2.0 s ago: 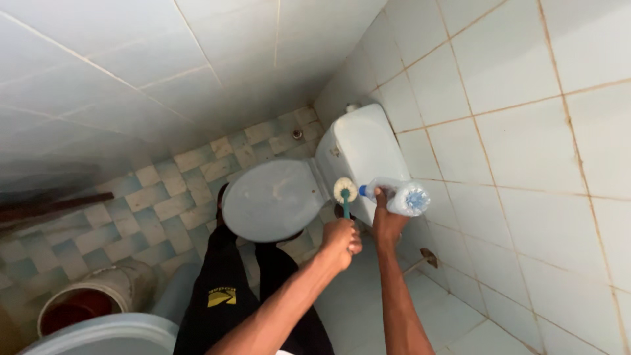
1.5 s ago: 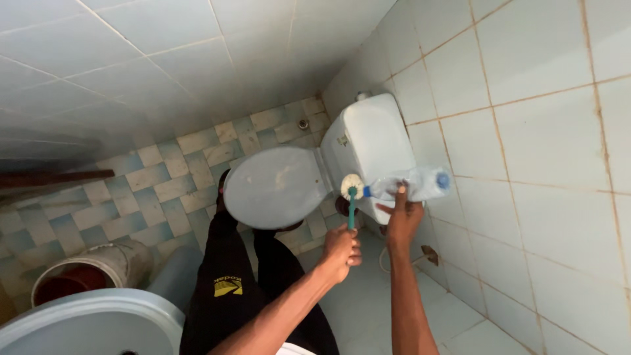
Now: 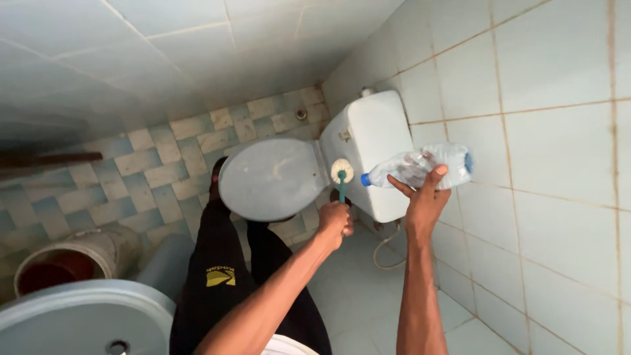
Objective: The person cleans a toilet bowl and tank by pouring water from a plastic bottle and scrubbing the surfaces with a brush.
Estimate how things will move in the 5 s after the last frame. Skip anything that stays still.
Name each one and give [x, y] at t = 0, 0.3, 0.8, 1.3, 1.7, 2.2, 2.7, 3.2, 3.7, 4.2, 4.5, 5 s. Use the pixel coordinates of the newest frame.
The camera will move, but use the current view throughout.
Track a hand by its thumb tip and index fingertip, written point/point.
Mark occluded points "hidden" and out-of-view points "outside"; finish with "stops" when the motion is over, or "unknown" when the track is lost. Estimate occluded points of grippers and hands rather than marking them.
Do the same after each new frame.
clear plastic bottle with blue cap: [420, 168] [427, 163] [408, 175] [402, 189] [406, 190] [395, 182] [395, 174] [391, 175] [393, 170] [402, 164] [430, 186] [454, 184]
toilet brush with green handle: [342, 187] [340, 183] [335, 177] [330, 185] [315, 174] [319, 178] [313, 177] [307, 172] [316, 175] [327, 151] [394, 159] [350, 162]
left hand: [347, 207]/[344, 209] [343, 203]/[342, 205] [342, 199]/[346, 203] [333, 203]/[339, 209] [324, 185]/[328, 190] [325, 198]/[329, 201] [319, 190]/[319, 193] [318, 191]/[320, 195] [324, 188]/[326, 190] [338, 173]/[334, 164] [381, 207]/[380, 181] [314, 208]/[319, 178]
right hand: [444, 164]/[422, 153] [438, 156]/[425, 150] [409, 175]/[417, 165] [401, 180]/[404, 173] [398, 185]/[399, 175] [392, 181]/[396, 175] [384, 176]/[393, 176] [379, 180]/[385, 187] [386, 176]/[391, 173] [401, 176]/[405, 169] [416, 187]/[418, 181] [444, 181]/[441, 183]

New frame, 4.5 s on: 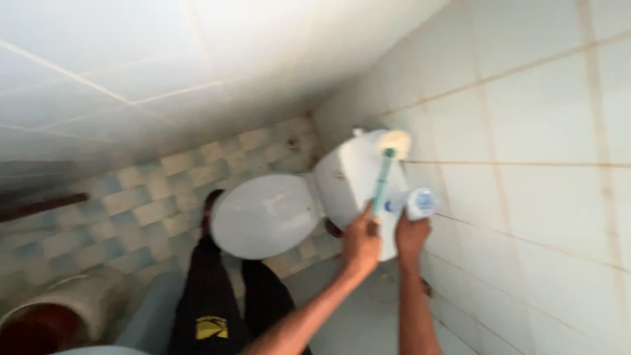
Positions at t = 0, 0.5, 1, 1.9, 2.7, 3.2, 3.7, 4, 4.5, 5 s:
clear plastic bottle with blue cap: [414, 204] [435, 202] [419, 246] outside [308, 295] [288, 312] [300, 301] [308, 277] [294, 269] [301, 231]
toilet brush with green handle: [383, 179] [344, 182] [295, 164] [319, 177] [311, 188] [307, 179] [313, 181] [314, 185] [324, 193] [313, 230]
left hand: [372, 222]/[371, 199] [310, 224]/[316, 197] [257, 198]/[262, 178] [287, 182]/[295, 170] [293, 195]/[293, 184] [286, 182]/[286, 186] [292, 182]/[291, 187] [294, 183]/[290, 188] [306, 193]/[304, 185] [276, 226]/[277, 221]
right hand: [402, 206]/[403, 200] [426, 198]/[424, 200] [424, 247]/[422, 231] outside [313, 298]/[309, 286] [293, 314]/[282, 306] [303, 299]/[301, 289] [309, 273]/[309, 266] [297, 262]/[299, 255] [300, 238]/[294, 225]

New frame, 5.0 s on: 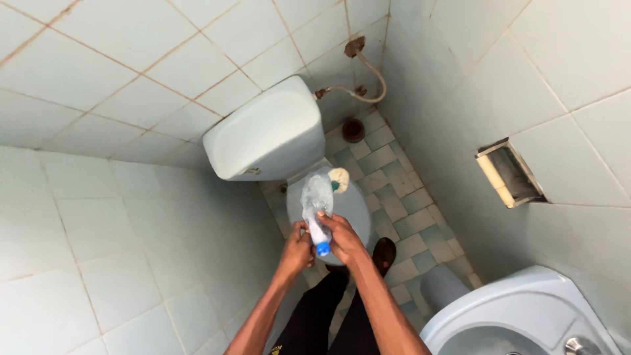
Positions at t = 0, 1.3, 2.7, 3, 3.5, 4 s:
clear plastic bottle with blue cap: [317, 209] [274, 222] [278, 199] [290, 193] [294, 191] [294, 203]
toilet brush with green handle: [334, 187] [315, 209] [295, 206] [310, 200] [317, 201] [321, 197]
left hand: [309, 233]/[310, 228] [275, 230]/[275, 219] [278, 187]/[279, 196] [286, 196]/[284, 207] [289, 211]/[285, 224] [293, 210]/[291, 217]
right hand: [321, 213]/[312, 215] [314, 226]/[319, 213] [283, 216]/[291, 221] [291, 213]/[296, 215] [299, 211]/[302, 218] [301, 206]/[303, 210]

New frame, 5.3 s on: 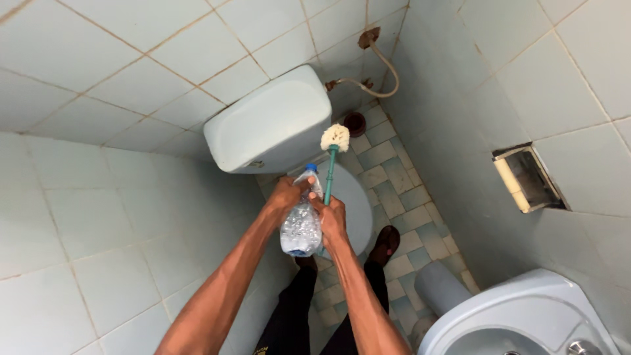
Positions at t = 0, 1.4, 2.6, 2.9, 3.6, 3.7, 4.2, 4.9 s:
clear plastic bottle with blue cap: [304, 215] [268, 173] [263, 135] [269, 155] [261, 153] [261, 154] [261, 156] [251, 153]
toilet brush with green handle: [330, 176] [299, 182] [311, 174] [321, 165] [311, 162] [308, 165] [297, 176] [313, 158]
left hand: [312, 179]/[313, 189] [280, 142]/[263, 151] [274, 119]/[268, 109] [280, 136]/[273, 127] [273, 126]/[267, 108] [274, 128]/[268, 107] [276, 131]/[267, 105] [276, 145]/[263, 102]
right hand: [311, 194]/[308, 198] [300, 190]/[299, 191] [311, 182]/[310, 174] [316, 177]/[314, 179] [308, 167]/[310, 168] [309, 175]/[312, 178] [301, 186]/[298, 194] [306, 174]/[301, 180]

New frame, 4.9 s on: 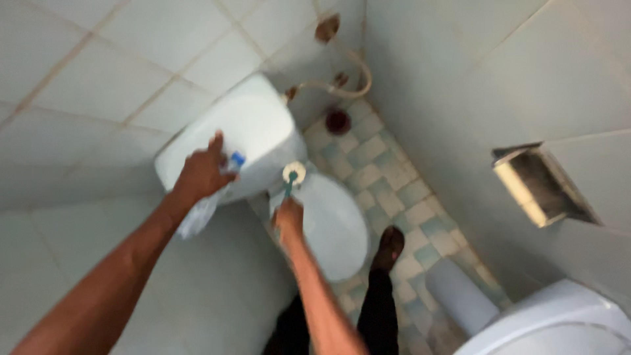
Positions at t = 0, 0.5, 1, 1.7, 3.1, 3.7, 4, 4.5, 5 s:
clear plastic bottle with blue cap: [209, 199] [203, 215] [206, 209] [210, 213] [221, 209] [231, 204] [229, 207] [225, 210] [223, 204]
toilet brush with green handle: [289, 189] [289, 170] [308, 162] [317, 171] [304, 187] [307, 178] [307, 171] [298, 159] [294, 165]
left hand: [237, 187]/[217, 141] [233, 189]/[212, 144] [234, 189]/[213, 145] [238, 195]/[218, 150] [259, 187]/[225, 182] [268, 182]/[234, 174] [267, 185]/[234, 177] [263, 187]/[230, 180] [261, 186]/[229, 177]
right hand: [283, 208]/[278, 215] [281, 205]/[278, 198] [314, 192]/[310, 207] [323, 188]/[325, 210] [312, 214]/[311, 231] [316, 205]/[313, 219] [315, 193]/[315, 214] [305, 173]/[304, 192] [301, 187]/[302, 206]

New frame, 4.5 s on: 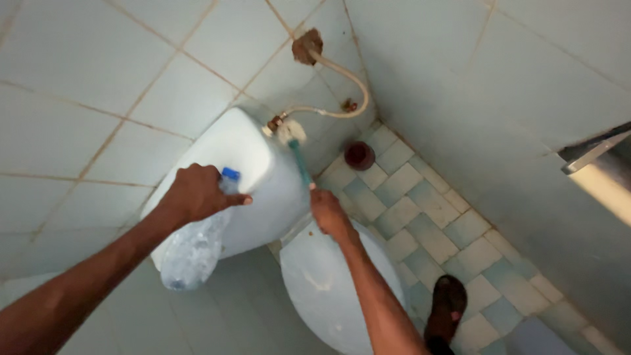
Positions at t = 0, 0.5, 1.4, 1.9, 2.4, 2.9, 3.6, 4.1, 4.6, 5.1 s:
clear plastic bottle with blue cap: [200, 235] [195, 227] [191, 233] [182, 231] [191, 231] [190, 236] [192, 240] [194, 244] [195, 241] [199, 237]
toilet brush with green handle: [301, 163] [296, 171] [296, 157] [293, 165] [305, 181] [303, 193] [289, 178] [285, 164] [323, 219] [301, 210]
left hand: [248, 202]/[208, 196] [245, 200]/[206, 193] [241, 200]/[198, 196] [237, 201]/[193, 196] [241, 201]/[195, 196] [242, 204]/[198, 198] [243, 203]/[202, 201] stops
right hand: [311, 180]/[313, 206] [308, 199]/[311, 224] [306, 175]/[307, 195] [308, 190]/[309, 213] [304, 198]/[306, 224] [311, 221]/[315, 247] [300, 201]/[303, 229] [300, 182]/[308, 208] [323, 229]/[319, 250] [304, 234]/[297, 260]

